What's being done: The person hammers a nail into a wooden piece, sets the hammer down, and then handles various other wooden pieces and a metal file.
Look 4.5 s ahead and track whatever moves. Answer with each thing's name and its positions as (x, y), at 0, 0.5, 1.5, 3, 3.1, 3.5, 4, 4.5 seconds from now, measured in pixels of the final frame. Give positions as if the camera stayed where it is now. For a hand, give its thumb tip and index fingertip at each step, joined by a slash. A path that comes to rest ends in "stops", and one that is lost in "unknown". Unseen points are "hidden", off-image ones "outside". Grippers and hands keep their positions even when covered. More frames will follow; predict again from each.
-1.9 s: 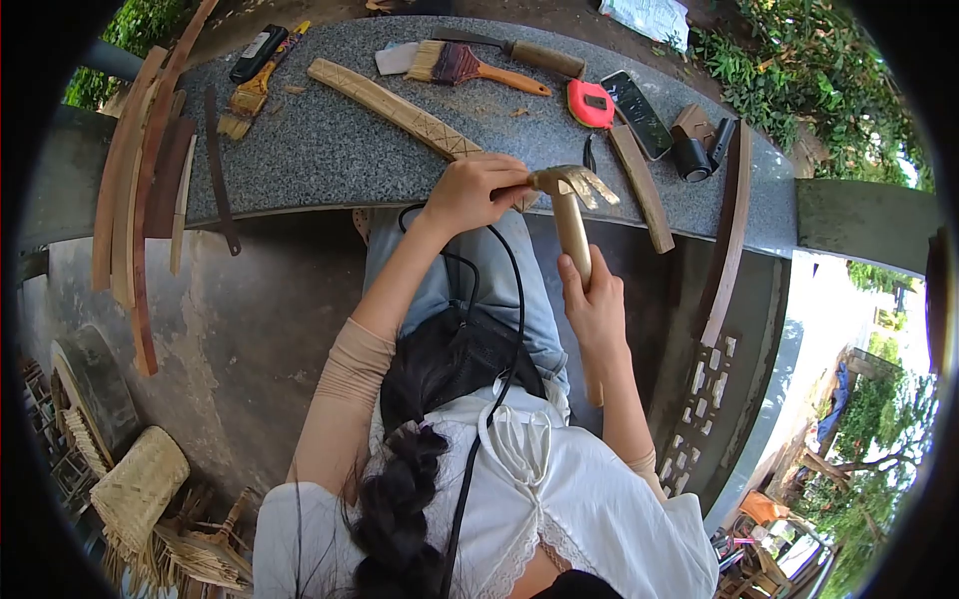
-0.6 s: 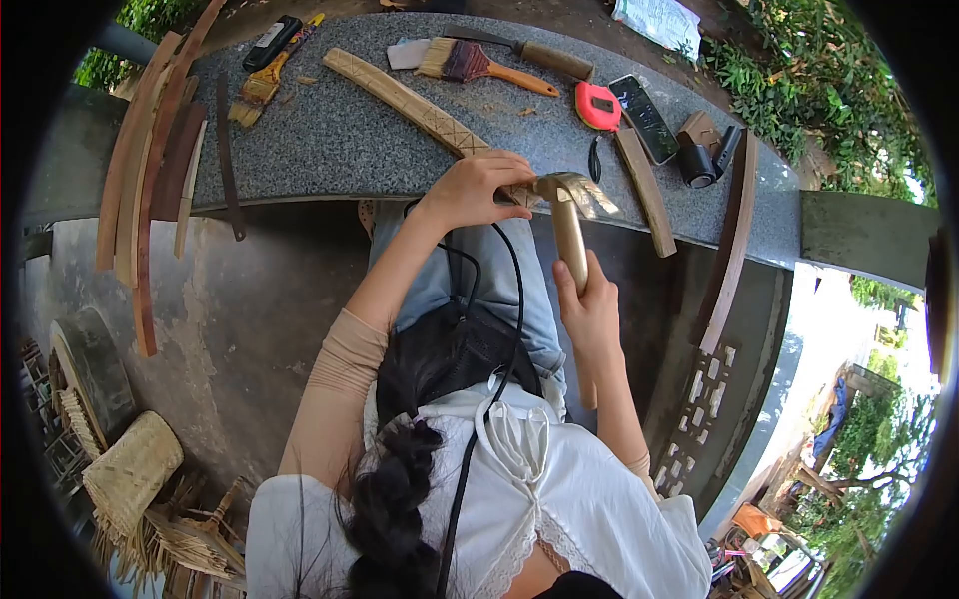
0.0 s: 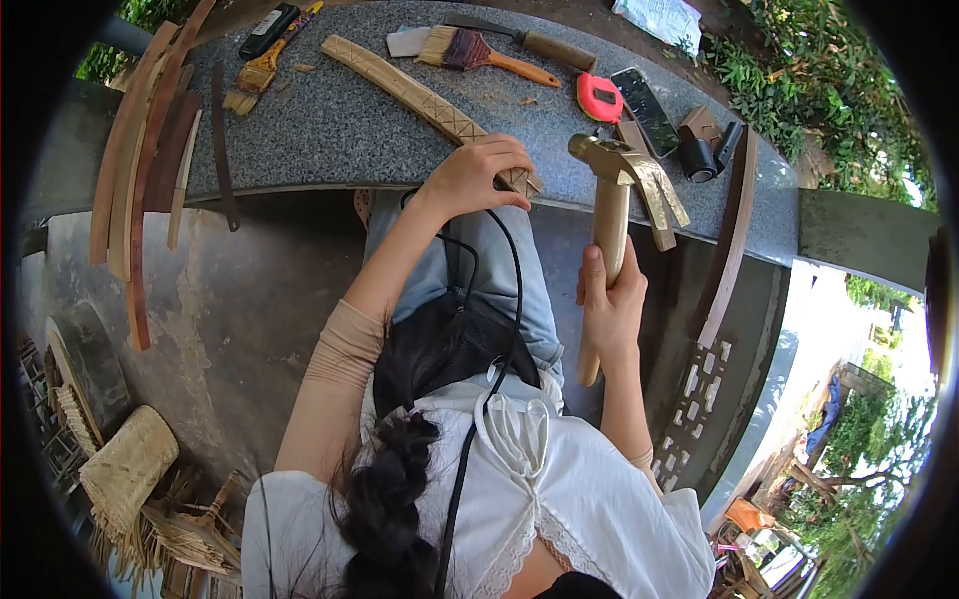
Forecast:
claw hammer with wooden handle: (610, 219) (603, 244) (571, 253) hidden (569, 253) (597, 238) (609, 222) (597, 224)
left hand: (528, 206)/(529, 168) (531, 197)/(537, 185) (539, 164)/(532, 156) (534, 176)/(535, 167) (535, 179)/(534, 168) (532, 184)/(530, 172) (531, 184)/(529, 170) (529, 194)/(524, 174)
right hand: (584, 245)/(589, 259) (587, 260)/(582, 277) (558, 267)/(556, 285) unknown

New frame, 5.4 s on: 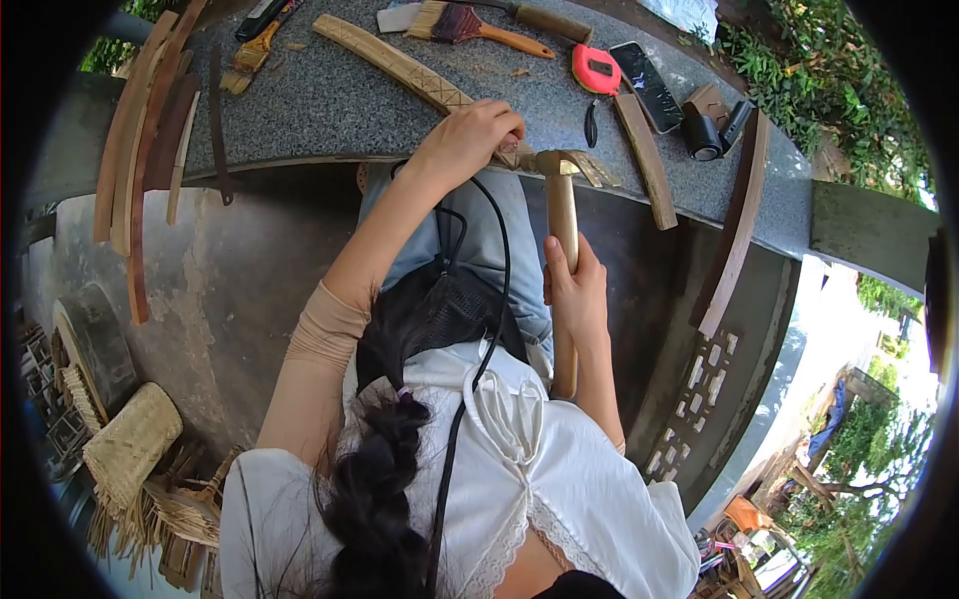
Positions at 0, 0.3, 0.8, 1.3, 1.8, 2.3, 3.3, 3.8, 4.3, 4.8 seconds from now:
claw hammer with wooden handle: (562, 222) (563, 221) (562, 221) (562, 221) (561, 221) (561, 221) (561, 221) (582, 196) (599, 191) (572, 198)
left hand: (514, 140)/(513, 132) (515, 137)/(519, 129) (520, 136)/(529, 123) (518, 135)/(521, 121) (524, 140)/(527, 125) (523, 134)/(526, 120) (521, 142)/(513, 119) (517, 144)/(500, 116) stops
right hand: (547, 235)/(552, 263) (545, 236)/(551, 260) (545, 236)/(551, 260) (546, 234)/(547, 253) (544, 236)/(549, 258) (543, 236)/(549, 257) (544, 235)/(549, 257) (566, 214)/(576, 238) (569, 211)/(577, 226) (555, 219)/(567, 232)

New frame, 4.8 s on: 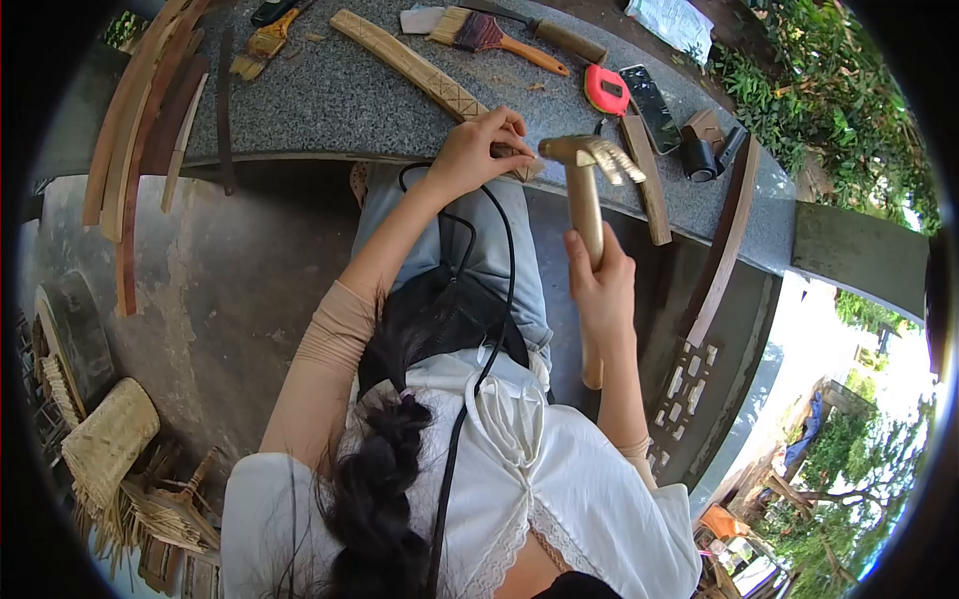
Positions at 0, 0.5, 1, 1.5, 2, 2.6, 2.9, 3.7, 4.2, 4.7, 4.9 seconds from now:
claw hammer with wooden handle: (584, 213) (596, 232) (583, 240) (586, 214) (602, 213) (604, 211) (599, 217) (625, 212) (572, 228) stops
right hand: (568, 232)/(577, 244) (577, 247)/(577, 268) (567, 251)/(570, 275) (569, 230)/(576, 249) (573, 232)/(576, 246) (576, 237)/(585, 248) (573, 241)/(584, 252) (593, 234)/(598, 239) (557, 240)/(566, 248) (557, 241)/(559, 259) (557, 244)/(559, 259)

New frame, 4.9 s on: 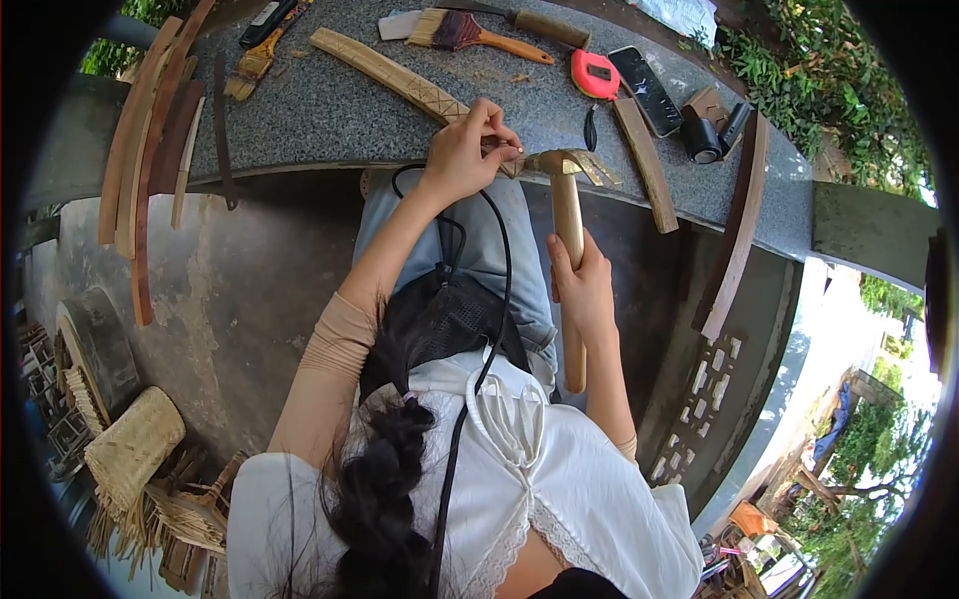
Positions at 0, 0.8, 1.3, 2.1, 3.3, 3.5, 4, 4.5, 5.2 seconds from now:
claw hammer with wooden handle: (568, 220) (566, 224) (565, 223) (565, 224) (559, 217) (588, 212) (563, 222) (599, 215) (606, 218)
left hand: (518, 146)/(494, 124) (514, 147)/(495, 128) (510, 147)/(492, 131) (511, 148)/(493, 132) (512, 152)/(490, 132) (512, 154)/(492, 131) (516, 185)/(516, 134) (515, 185)/(513, 137) (515, 186)/(507, 134)
right hand: (549, 237)/(555, 252) (547, 236)/(550, 255) (547, 237)/(550, 255) (546, 235)/(550, 254) (542, 238)/(560, 247) (554, 238)/(567, 248) (542, 239)/(559, 246) (560, 243)/(571, 247) (566, 242)/(576, 242)

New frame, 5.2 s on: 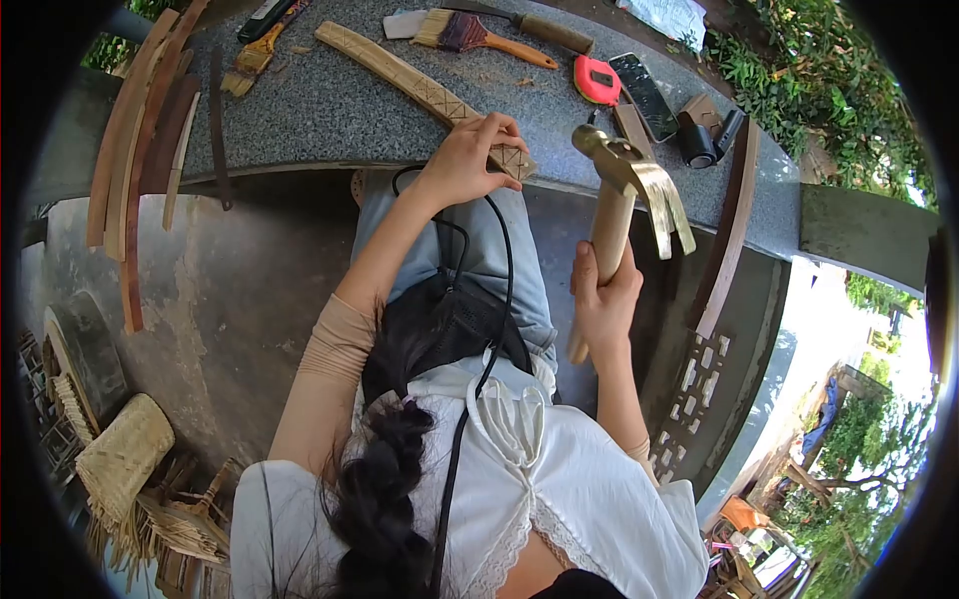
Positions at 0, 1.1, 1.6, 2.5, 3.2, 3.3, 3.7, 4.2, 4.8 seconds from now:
claw hammer with wooden handle: (611, 222) (578, 291) (581, 214) (341, 81) (286, 50) stops
left hand: (520, 189)/(513, 137) (511, 113)/(520, 112) (342, 173)/(350, 169) (288, 203)/(299, 199) (295, 213)/(308, 211) (295, 213)/(303, 208) (311, 206)/(321, 201) (442, 129)/(442, 125) (507, 67)/(505, 63)
right hand: (574, 245)/(582, 245) (561, 312)/(570, 319) (575, 239)/(606, 219) (330, 109)/(329, 68) (292, 50)/(284, 22) (344, 60)/(348, 26) (629, 121)/(668, 113) (623, 165)/(648, 146) (598, 226)/(600, 212)

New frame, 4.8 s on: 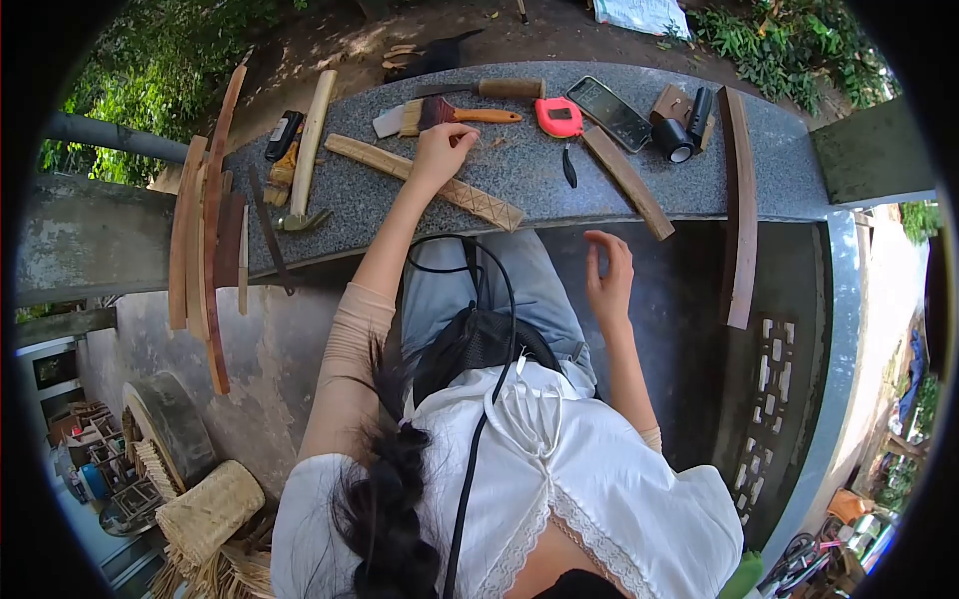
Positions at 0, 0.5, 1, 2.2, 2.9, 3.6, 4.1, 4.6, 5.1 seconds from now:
light wooden strip with crisscross marks: (426, 178) (428, 175) (438, 171) (431, 207) stops
left hand: (475, 135)/(474, 131) (417, 196)/(412, 154) (442, 189)/(436, 163) (260, 242)/(261, 236) (212, 263)/(190, 265) (203, 269)/(185, 265) (186, 272)/(168, 269) (181, 289)/(170, 295) (180, 290)/(171, 294)
right hand: (591, 249)/(589, 236) (566, 249)/(564, 237) (565, 250)/(563, 236) (509, 230)/(502, 217) (444, 213)/(443, 192) unknown

